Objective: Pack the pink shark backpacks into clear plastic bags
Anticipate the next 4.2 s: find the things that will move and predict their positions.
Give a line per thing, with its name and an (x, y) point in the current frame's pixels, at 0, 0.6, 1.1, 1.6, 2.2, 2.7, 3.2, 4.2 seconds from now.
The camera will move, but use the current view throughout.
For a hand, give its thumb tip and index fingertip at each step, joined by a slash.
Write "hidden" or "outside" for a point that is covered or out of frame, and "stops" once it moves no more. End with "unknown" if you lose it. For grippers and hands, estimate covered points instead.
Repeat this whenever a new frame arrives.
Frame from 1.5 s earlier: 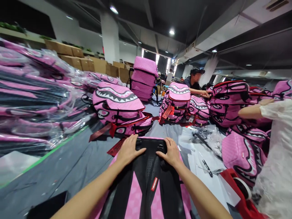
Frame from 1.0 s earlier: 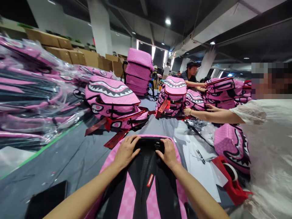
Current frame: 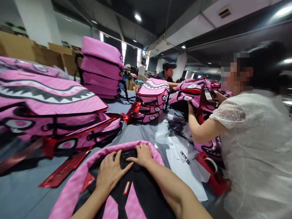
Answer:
pink shark backpack: (120, 195) (123, 197) (123, 196) (123, 199) (118, 201) outside (122, 206) (126, 196)
left hand: (132, 163)/(121, 153) (129, 157)/(125, 148) (126, 155)/(129, 153) outside (121, 209)/(128, 190) outside/(134, 212) (128, 179)/(128, 163) (131, 182)/(130, 165)
right hand: (128, 160)/(135, 151) (143, 143)/(142, 141) (123, 189)/(121, 176) (129, 187)/(127, 176) outside (137, 182)/(133, 177) (137, 162)/(134, 157) (185, 115)/(184, 120)

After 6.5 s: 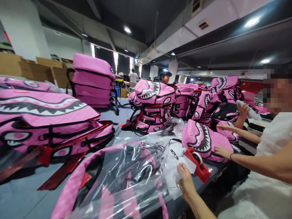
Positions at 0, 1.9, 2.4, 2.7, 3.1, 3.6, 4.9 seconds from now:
pink shark backpack: (119, 192) hidden hidden (121, 176) (124, 168) (123, 163) (125, 172)
clear plastic bag: (128, 179) hidden hidden (119, 183) (114, 195) (115, 185) (115, 196)
white paper tag sleeve: outside outside outside outside outside hidden (158, 215)

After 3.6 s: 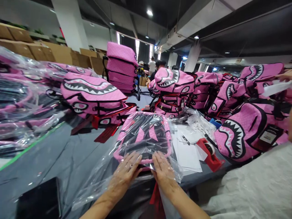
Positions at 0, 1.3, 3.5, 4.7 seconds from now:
pink shark backpack: (144, 139) (145, 147) stops
clear plastic bag: (139, 152) (139, 160) stops
white paper tag sleeve: hidden (168, 182) (187, 216) (182, 212)
left hand: (139, 168)/(143, 157) (164, 192)/(167, 186) (172, 198)/(182, 195) (170, 198)/(185, 195)
right hand: (153, 169)/(151, 156) (172, 200)/(172, 179) unknown

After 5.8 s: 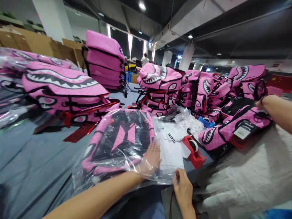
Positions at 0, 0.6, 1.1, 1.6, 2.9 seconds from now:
clear plastic bag: (123, 149) (120, 165) (110, 178) (115, 176) (117, 164)
left hand: (161, 160)/(163, 153) outside unknown
right hand: (177, 175)/(174, 176) (176, 195)/(178, 200) outside (170, 190)/(175, 203) (174, 171)/(175, 177)

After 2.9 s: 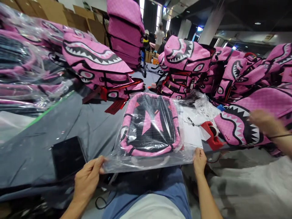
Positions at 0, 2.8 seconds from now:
right hand: (198, 148)/(195, 153) (220, 146)/(223, 155)

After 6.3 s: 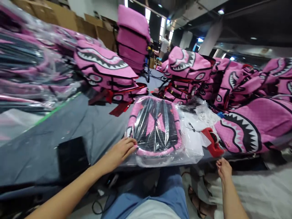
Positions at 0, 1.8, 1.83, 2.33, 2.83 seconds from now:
piece of clear tape: (217, 163) (190, 155) (184, 154) (142, 144) (142, 145)
right hand: (220, 152)/(224, 160) (199, 170)/(192, 165) (191, 172)/(187, 165) (142, 151)/(145, 145) (146, 150)/(144, 146)

